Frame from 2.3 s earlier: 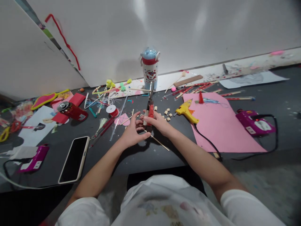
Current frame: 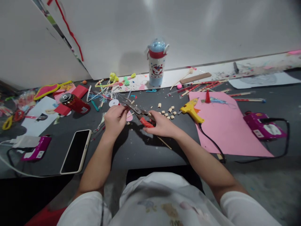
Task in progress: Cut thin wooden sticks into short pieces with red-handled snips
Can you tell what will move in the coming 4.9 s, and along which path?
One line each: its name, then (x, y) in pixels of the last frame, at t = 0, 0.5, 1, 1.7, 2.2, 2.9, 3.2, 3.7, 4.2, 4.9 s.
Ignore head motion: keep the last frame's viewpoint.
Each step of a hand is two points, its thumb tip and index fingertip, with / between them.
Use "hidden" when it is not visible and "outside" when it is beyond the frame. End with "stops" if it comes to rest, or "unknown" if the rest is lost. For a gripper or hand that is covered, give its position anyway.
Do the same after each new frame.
right hand: (145, 129)/(145, 117) (145, 132)/(146, 120) (143, 131)/(150, 124) (145, 134)/(146, 122) (143, 133)/(148, 126) (143, 133)/(147, 123) (143, 134)/(147, 124) (143, 132)/(149, 126) (142, 131)/(148, 125) (143, 134)/(147, 125)

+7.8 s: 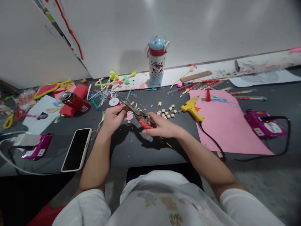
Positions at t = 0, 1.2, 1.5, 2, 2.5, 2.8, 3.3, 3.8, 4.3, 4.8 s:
red-handled snips: (139, 117) (138, 117) (141, 111) (141, 112) (140, 113) (140, 114) (139, 113) (139, 111) (146, 106) (156, 97)
left hand: (127, 110)/(127, 117) (127, 110)/(128, 113) (130, 108)/(127, 108) (145, 117)/(142, 110) (145, 120)/(145, 112) (145, 120)/(145, 112) (150, 125)/(150, 116) (149, 119)/(148, 116) (145, 114)/(146, 115) (123, 107)/(122, 106)
right hand: (143, 132)/(145, 122) (142, 132)/(144, 121) (141, 123)/(145, 119) (140, 124)/(141, 119) (139, 130)/(140, 116) (139, 132)/(142, 123) (140, 131)/(139, 123) (142, 126)/(141, 125) (144, 117)/(148, 122) (151, 108)/(157, 113)

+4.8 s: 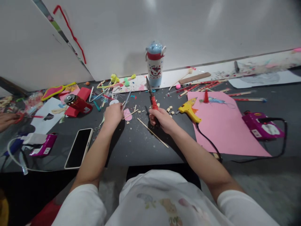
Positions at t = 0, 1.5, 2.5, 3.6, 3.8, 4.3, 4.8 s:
red-handled snips: (153, 99) (148, 104) (140, 108) (136, 114) (136, 114) (137, 112) (133, 115)
thin wooden stick: hidden hidden (133, 113) (119, 105) (121, 107) (118, 102) (114, 103)
left hand: (123, 108)/(122, 107) (126, 107)/(124, 106) (134, 115)/(135, 113) (123, 105)/(124, 103) (125, 106)/(126, 104) (120, 103)/(120, 102) (120, 102)/(118, 101)
right hand: (148, 110)/(154, 114) (151, 108)/(149, 116) (143, 115)/(145, 121) (140, 121)/(142, 127) (140, 121)/(142, 127) (142, 118)/(144, 126) (140, 122)/(142, 129)

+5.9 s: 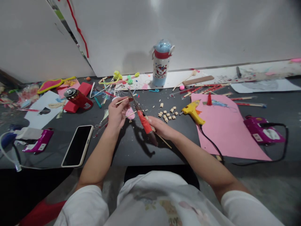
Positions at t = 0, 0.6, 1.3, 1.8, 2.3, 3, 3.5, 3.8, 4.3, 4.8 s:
thin wooden stick: (123, 100) (122, 100) (124, 101) (128, 97) (127, 97) (128, 96) (127, 96) (126, 97) (128, 102) (128, 104)
left hand: (129, 100)/(127, 98) (128, 99)/(126, 99) (130, 99)/(128, 99) (146, 115)/(148, 110) (148, 120)/(148, 110) (152, 124)/(151, 111) (153, 125)/(151, 112) (151, 122)/(149, 107) (132, 103)/(128, 96) (125, 107)/(130, 109)
right hand: (147, 120)/(146, 127) (147, 120)/(146, 126) (146, 126)/(146, 127) (146, 123)/(144, 121) (143, 128)/(143, 116) (145, 128)/(144, 118) (146, 128)/(145, 118) (146, 126)/(147, 116) (152, 125)/(155, 117) (151, 128)/(152, 119)

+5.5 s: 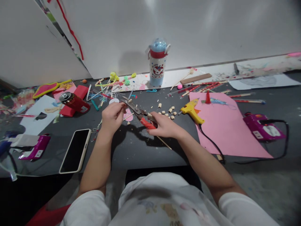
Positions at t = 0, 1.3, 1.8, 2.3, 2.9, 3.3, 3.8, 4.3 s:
left hand: (125, 108)/(127, 113) (125, 109)/(128, 110) (126, 108)/(127, 114) (127, 107)/(126, 116) (126, 108)/(128, 106) (126, 107)/(128, 113) (125, 108)/(129, 110) (126, 110)/(127, 115)

